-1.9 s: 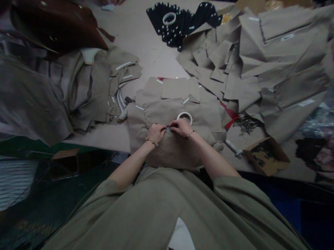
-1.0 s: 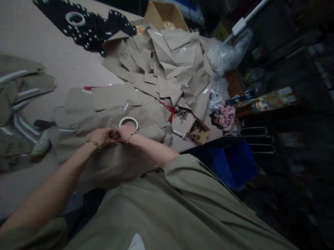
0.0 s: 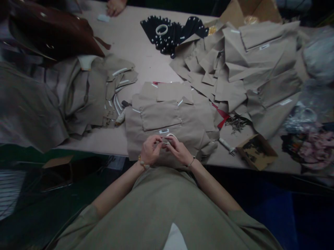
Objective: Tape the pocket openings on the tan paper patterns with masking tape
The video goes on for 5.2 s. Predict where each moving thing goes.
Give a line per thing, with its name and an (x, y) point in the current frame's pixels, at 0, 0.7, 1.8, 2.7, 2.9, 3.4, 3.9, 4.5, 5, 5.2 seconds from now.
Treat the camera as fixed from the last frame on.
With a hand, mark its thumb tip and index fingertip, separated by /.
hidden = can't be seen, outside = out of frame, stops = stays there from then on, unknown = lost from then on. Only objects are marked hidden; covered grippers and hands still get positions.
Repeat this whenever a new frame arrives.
white tape roll: (172, 140) (173, 143) hidden hidden (272, 151) (195, 141) (267, 148) (187, 123) stops
tan pocket panel: (164, 125) (164, 125) hidden (277, 81) stops
tan pocket panel: hidden hidden (176, 109) (178, 124) stops
small dark metal plate: (164, 131) (164, 131) hidden (276, 85) stops
small dark metal plate: hidden hidden hidden hidden hidden (178, 138) (172, 128) stops
left hand: (162, 143)/(163, 142) (168, 142)/(170, 143) (151, 128)/(148, 126) (163, 150)/(163, 146) (169, 141)/(169, 139) (177, 138)/(179, 136) (171, 129)/(172, 127) stops
right hand: (167, 146)/(165, 137) (172, 137)/(170, 140) unknown

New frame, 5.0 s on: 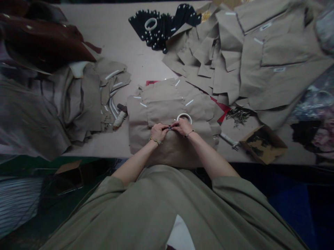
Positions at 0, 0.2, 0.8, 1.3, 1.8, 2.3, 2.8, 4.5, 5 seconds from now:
white tape roll: (184, 120) (183, 120) (184, 120) (185, 119) (184, 120) (179, 138) (189, 140) hidden hidden
tan pocket panel: hidden hidden hidden hidden hidden hidden hidden (167, 119) (163, 133)
small dark metal plate: (170, 128) (170, 127) (169, 126) (169, 128) (170, 127) (279, 75) stops
left hand: (168, 129)/(169, 127) (167, 129)/(169, 127) (166, 129)/(168, 127) (167, 129)/(168, 130) (168, 128)/(166, 124) (171, 138)/(172, 140) (173, 137)/(175, 139) (158, 155)/(161, 156) (167, 134)/(161, 132)
right hand: (171, 128)/(171, 126) (171, 128)/(170, 127) (172, 128)/(171, 126) (170, 128)/(171, 127) (173, 129)/(173, 126) (175, 140)/(172, 133) (192, 129)/(186, 131) unknown

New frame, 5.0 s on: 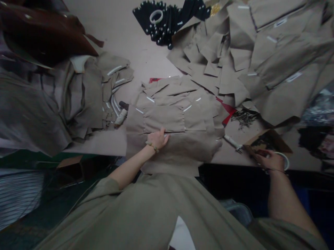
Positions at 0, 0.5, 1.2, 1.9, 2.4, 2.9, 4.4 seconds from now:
white tape roll: hidden (283, 157) (199, 137) (180, 118) (180, 118) (180, 119) (177, 139)
tan pocket panel: (166, 133) (166, 128) (166, 130) (165, 127) stops
small dark metal plate: hidden hidden (187, 137) (166, 126) (166, 126) (167, 127) (274, 70)
left hand: (170, 134)/(164, 131) (168, 126)/(165, 122) (172, 137)/(167, 127) (163, 130)/(162, 128) (163, 130)/(162, 128) (163, 130)/(165, 128) (170, 141)/(169, 138)

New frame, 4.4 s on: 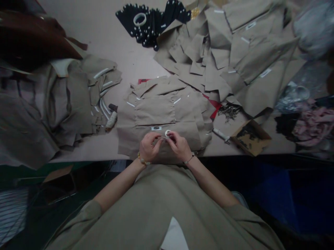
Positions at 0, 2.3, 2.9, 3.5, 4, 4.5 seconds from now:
white tape roll: (170, 135) (257, 145) (259, 127) (255, 127) (255, 128) (231, 126)
small cardboard box of metal parts: (251, 137) (251, 137) (256, 130) (253, 129) (254, 130) (256, 130)
left hand: (162, 138)/(162, 136) (167, 126)/(161, 124) (167, 131)/(161, 127) (163, 129)/(157, 125) (154, 145)/(151, 141) (155, 148)/(153, 145)
right hand: (167, 139)/(165, 134) (239, 140)/(241, 140) (241, 127)/(245, 120) (241, 123)/(243, 122) (240, 125)/(244, 122) (255, 124)/(255, 120)

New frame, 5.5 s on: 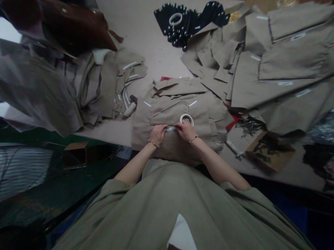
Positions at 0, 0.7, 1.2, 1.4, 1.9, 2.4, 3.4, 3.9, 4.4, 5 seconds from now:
left hand: (165, 129)/(167, 127) (168, 129)/(169, 127) (169, 129)/(169, 127) (169, 130)/(170, 127) (167, 129)/(168, 127) (167, 129)/(168, 127) (167, 129)/(169, 128) (167, 130)/(170, 127) (167, 130)/(169, 129) (173, 129)/(172, 125)

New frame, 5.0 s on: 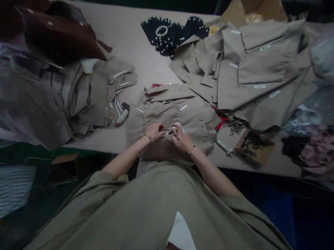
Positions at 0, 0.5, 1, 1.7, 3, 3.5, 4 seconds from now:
white tape roll: (178, 130) (178, 144) (176, 148) (179, 150) hidden hidden (271, 158)
tan pocket panel: (163, 130) (163, 130) (163, 130) (163, 130) (184, 116) (253, 80) (253, 80)
small dark metal plate: (165, 130) (166, 136) (166, 136) (166, 136) (185, 116) (214, 101) (246, 84)
left hand: (166, 132)/(165, 129) (175, 146)/(176, 145) (173, 152)/(175, 149) (172, 154)/(176, 149) (152, 131)/(148, 129) (162, 130)/(163, 123) (157, 139)/(157, 137)
right hand: (173, 135)/(169, 124) (178, 151)/(177, 133) (174, 155)/(177, 135) (174, 152)/(171, 152) unknown

